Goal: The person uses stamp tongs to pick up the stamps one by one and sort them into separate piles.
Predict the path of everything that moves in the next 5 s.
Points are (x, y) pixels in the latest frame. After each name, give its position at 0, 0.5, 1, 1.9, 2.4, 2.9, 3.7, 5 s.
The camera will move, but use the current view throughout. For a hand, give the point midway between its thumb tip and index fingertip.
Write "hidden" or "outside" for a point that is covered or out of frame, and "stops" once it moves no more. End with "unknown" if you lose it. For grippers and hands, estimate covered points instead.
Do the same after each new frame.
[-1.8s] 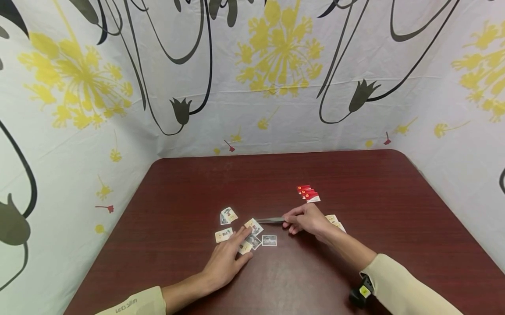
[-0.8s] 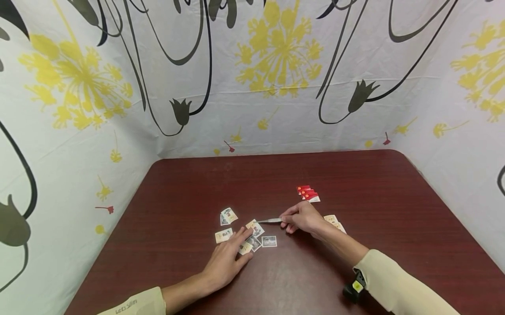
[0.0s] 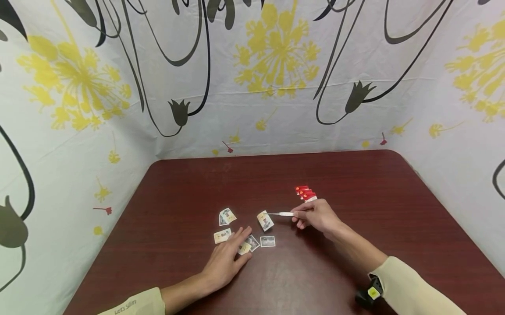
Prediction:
metal stamp tongs: (285, 214) (312, 211) (341, 222) (368, 236) (368, 238) (367, 238) (375, 223) (312, 221)
yellow portrait stamp: (265, 220) (290, 215) (318, 224) (344, 235) stops
right hand: (296, 214) (326, 212) (357, 225) (386, 243) (385, 243) (387, 244) (392, 233) (331, 226)

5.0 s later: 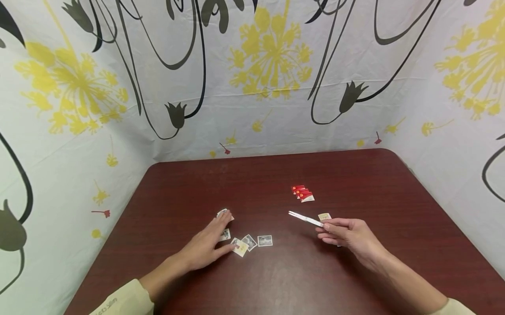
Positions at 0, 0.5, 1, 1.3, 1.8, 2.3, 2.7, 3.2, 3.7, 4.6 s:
metal stamp tongs: (308, 220) (291, 226) (281, 227) (279, 227) (274, 228) (275, 226) (273, 230) stops
yellow portrait stamp: (228, 215) (228, 215) (228, 216) (232, 218) (243, 224) (246, 226) stops
yellow portrait stamp: (240, 248) (240, 248) (240, 248) (244, 251) (251, 259) stops
yellow portrait stamp: (226, 235) (226, 235) (226, 235) (229, 235) (235, 241) hidden hidden hidden hidden hidden
left hand: (237, 229) (237, 229) (235, 228) (239, 231) (248, 237) unknown
right hand: (327, 224) (308, 228) (300, 230) (297, 229) (291, 229) (292, 226) (288, 230) stops

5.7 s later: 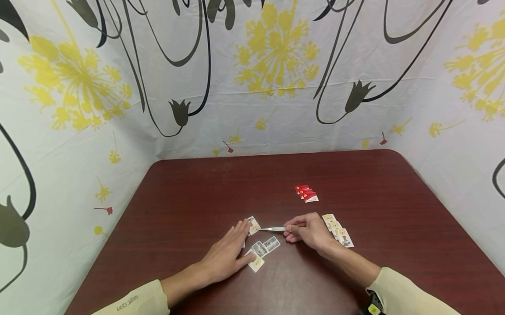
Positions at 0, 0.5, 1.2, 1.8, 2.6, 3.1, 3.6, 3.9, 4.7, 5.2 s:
metal stamp tongs: (275, 229) (281, 228) (282, 230) (280, 225) (278, 218) (276, 213) (275, 213) (277, 218) (280, 220) (282, 220)
right hand: (290, 228) (296, 226) (295, 226) (293, 222) (291, 216) (289, 211) (287, 211) (291, 216) (293, 218) (296, 218)

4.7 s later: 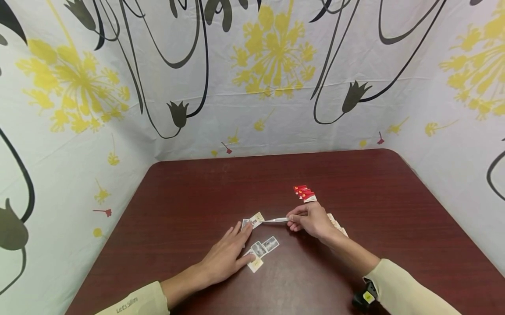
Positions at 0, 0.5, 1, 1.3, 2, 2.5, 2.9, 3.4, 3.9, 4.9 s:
metal stamp tongs: (279, 220) (280, 220) (280, 219) (277, 216) (278, 212) (292, 209) (320, 213) (360, 227) (378, 234) (378, 227)
yellow portrait stamp: (256, 220) (258, 222) (258, 222) (257, 220) (256, 216) (268, 213) (293, 219) (329, 235) (350, 245) (347, 246)
right hand: (292, 218) (294, 217) (293, 217) (291, 214) (292, 210) (308, 208) (336, 212) (377, 225) (395, 231) (397, 224)

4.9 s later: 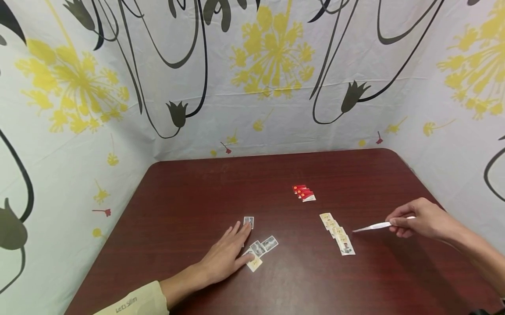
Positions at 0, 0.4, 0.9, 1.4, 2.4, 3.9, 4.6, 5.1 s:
metal stamp tongs: (376, 227) (363, 215) (315, 247) (285, 258) (277, 256) (287, 251) (286, 247) (286, 235)
yellow portrait stamp: (254, 262) (255, 258) (254, 254) (254, 254) (254, 254) (261, 257) (262, 255) (260, 248)
right hand: (395, 223) (382, 216) (331, 246) (301, 257) (292, 255) (299, 245) (298, 241) (297, 233)

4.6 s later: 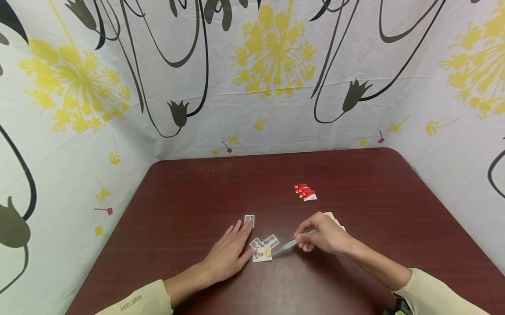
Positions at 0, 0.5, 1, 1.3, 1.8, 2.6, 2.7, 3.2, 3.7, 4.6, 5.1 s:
metal stamp tongs: (287, 246) (286, 234) (279, 231) (280, 232) (288, 240) (288, 242) (288, 241) (288, 243) (286, 239) (289, 234) (317, 231)
yellow portrait stamp: (263, 254) (260, 247) (260, 247) (261, 247) (261, 247) (261, 247) (260, 246) (261, 249) (260, 249) (263, 245) (289, 238)
right hand: (299, 241) (298, 232) (292, 228) (293, 230) (300, 238) (302, 240) (302, 240) (301, 240) (298, 237) (301, 233) (333, 230)

